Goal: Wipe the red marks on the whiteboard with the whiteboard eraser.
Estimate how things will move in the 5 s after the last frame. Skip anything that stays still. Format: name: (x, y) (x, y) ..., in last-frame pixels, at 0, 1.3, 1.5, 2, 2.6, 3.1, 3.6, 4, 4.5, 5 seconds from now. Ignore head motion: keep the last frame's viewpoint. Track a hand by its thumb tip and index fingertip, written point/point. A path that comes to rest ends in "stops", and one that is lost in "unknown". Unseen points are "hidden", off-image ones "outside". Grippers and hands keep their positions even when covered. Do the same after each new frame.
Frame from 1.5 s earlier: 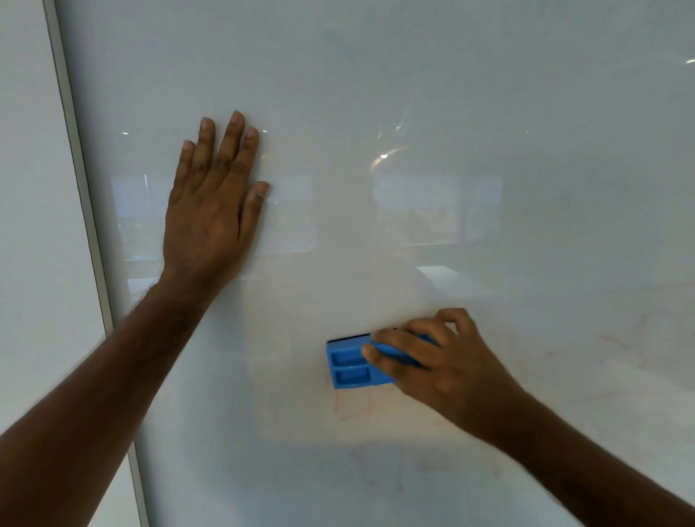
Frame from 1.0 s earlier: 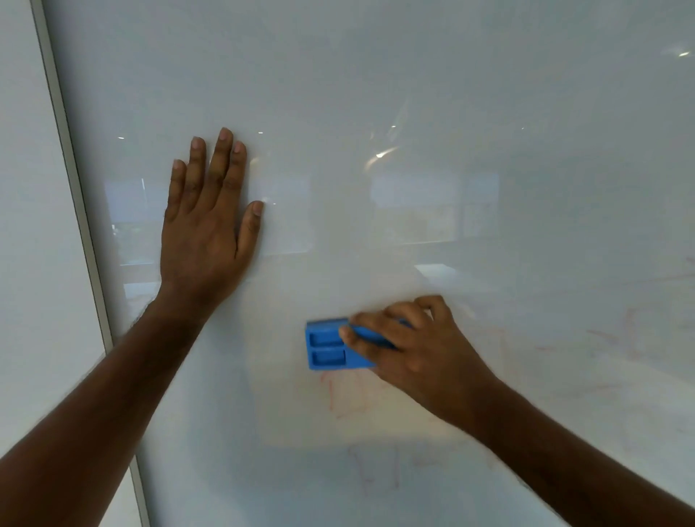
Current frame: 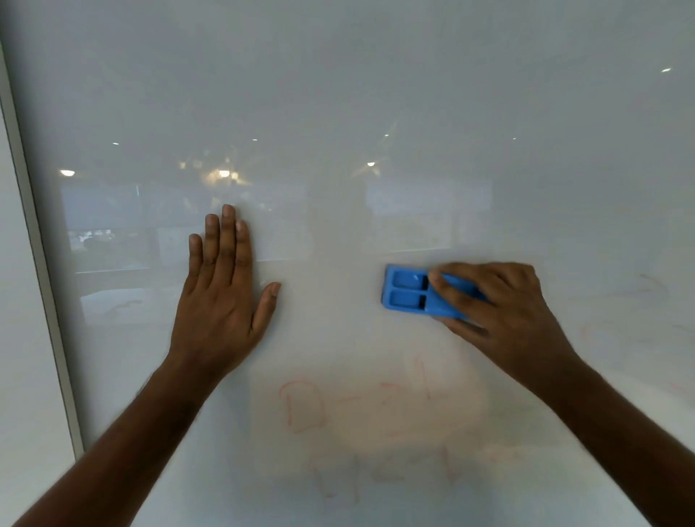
blue whiteboard eraser: (432, 293) (519, 325) (511, 266) (557, 309) (582, 313) (590, 314) (645, 279) outside outside outside
left hand: (272, 276)/(233, 220) (355, 231)/(325, 172) (386, 220)/(361, 160) (398, 220)/(371, 161) (427, 222)/(401, 159) (462, 213)/(439, 150) (477, 221)/(456, 161) (485, 231)/(465, 170) (489, 235)/(470, 177) (487, 235)/(469, 178)
right hand: (443, 307)/(438, 270) (530, 330)/(521, 296) (511, 286)/(516, 247) (561, 327)/(564, 287) (588, 330)/(586, 291) (602, 330)/(599, 293) (644, 299)/(660, 259) outside outside outside

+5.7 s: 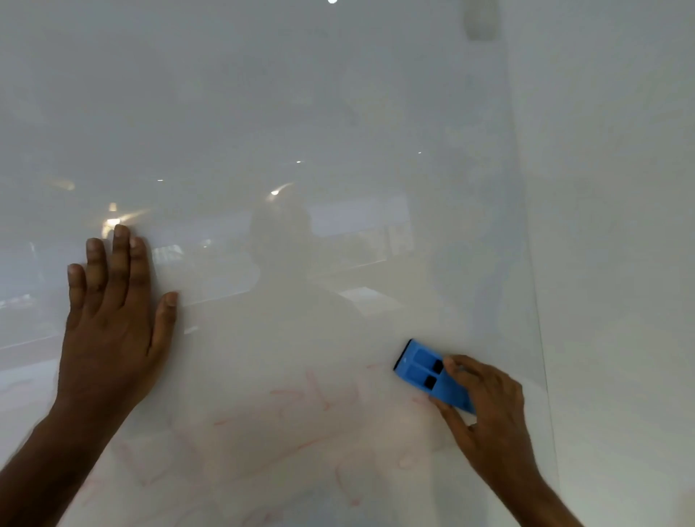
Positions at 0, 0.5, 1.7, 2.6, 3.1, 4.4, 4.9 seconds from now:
blue whiteboard eraser: (438, 378) (392, 398) (323, 427) (290, 399) (262, 438) (169, 474) (121, 523)
left hand: (165, 295)/(128, 239) (166, 299)/(133, 244) (157, 310)/(131, 252) (101, 317)/(44, 260) (91, 322)/(45, 266) outside outside
right hand: (438, 394)/(450, 356) (404, 416)/(397, 381) (343, 438)/(314, 410) (301, 412)/(278, 377) (282, 451)/(249, 422) (187, 480)/(149, 447) outside/(102, 508)

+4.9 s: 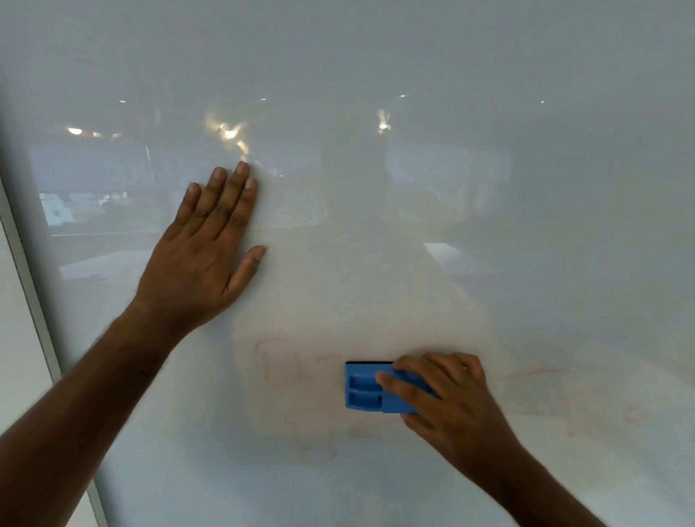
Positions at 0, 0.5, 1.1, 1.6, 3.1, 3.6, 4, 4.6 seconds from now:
blue whiteboard eraser: (392, 388) (311, 358) (270, 366) (283, 366) (319, 442) (330, 408) (336, 475) (330, 477)
left hand: (257, 240)/(242, 177) (249, 244)/(231, 184) (236, 251)/(214, 197) (231, 253)/(209, 201) (228, 269)/(200, 218) stops
right hand: (404, 401)/(382, 371) (331, 385)/(307, 346) (291, 393)/(266, 352) (300, 379)/(278, 345) (345, 451)/(316, 436) (346, 414)/(325, 386) (352, 475)/(325, 466) (347, 477)/(320, 465)

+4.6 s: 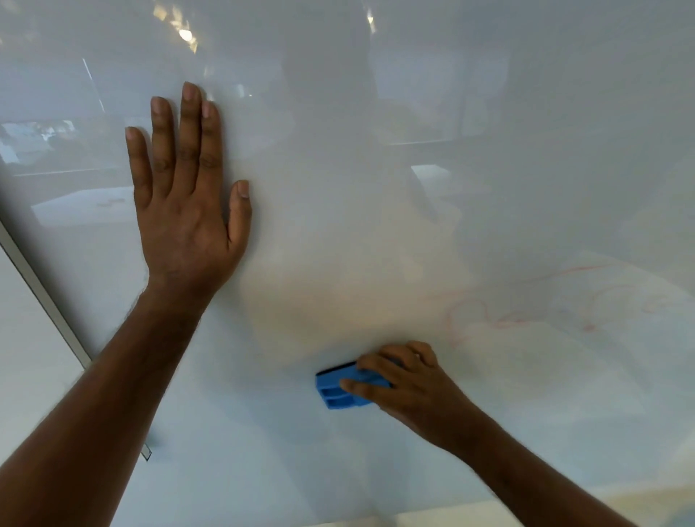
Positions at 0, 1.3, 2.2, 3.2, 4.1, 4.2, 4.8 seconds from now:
blue whiteboard eraser: (359, 382) (441, 357) (510, 332) (559, 266) (570, 327) (587, 344) (606, 329)
left hand: (230, 174)/(189, 107) (331, 218)/(282, 157) (405, 202)/(368, 143) (452, 190)/(430, 129) (514, 174)/(494, 103) (516, 175)/(495, 104) (555, 195)/(536, 123)
right hand: (376, 381)/(350, 373) (462, 357)/(441, 345) (522, 336)/(509, 317) (564, 276)/(569, 242) (586, 336)/(581, 317) (597, 351)/(590, 334) (617, 336)/(613, 317)

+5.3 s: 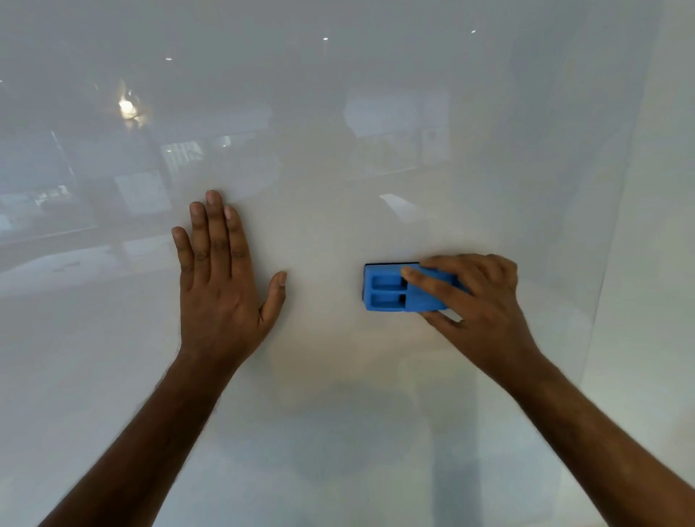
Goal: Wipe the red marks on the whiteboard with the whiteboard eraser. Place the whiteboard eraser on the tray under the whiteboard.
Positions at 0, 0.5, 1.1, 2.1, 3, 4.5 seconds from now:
blue whiteboard eraser: (415, 287) (474, 317) (491, 350) (526, 342) (527, 354) (205, 437)
left hand: (277, 261)/(218, 206) (277, 262)/(219, 209) (285, 267)/(227, 217) (289, 271)/(232, 220) (219, 325)/(190, 269) (49, 413)/outside
right hand: (420, 304)/(411, 271) (482, 327)/(474, 297) (499, 361)/(484, 337) (512, 366)/(541, 334) (495, 361)/(549, 346) (228, 449)/(190, 423)

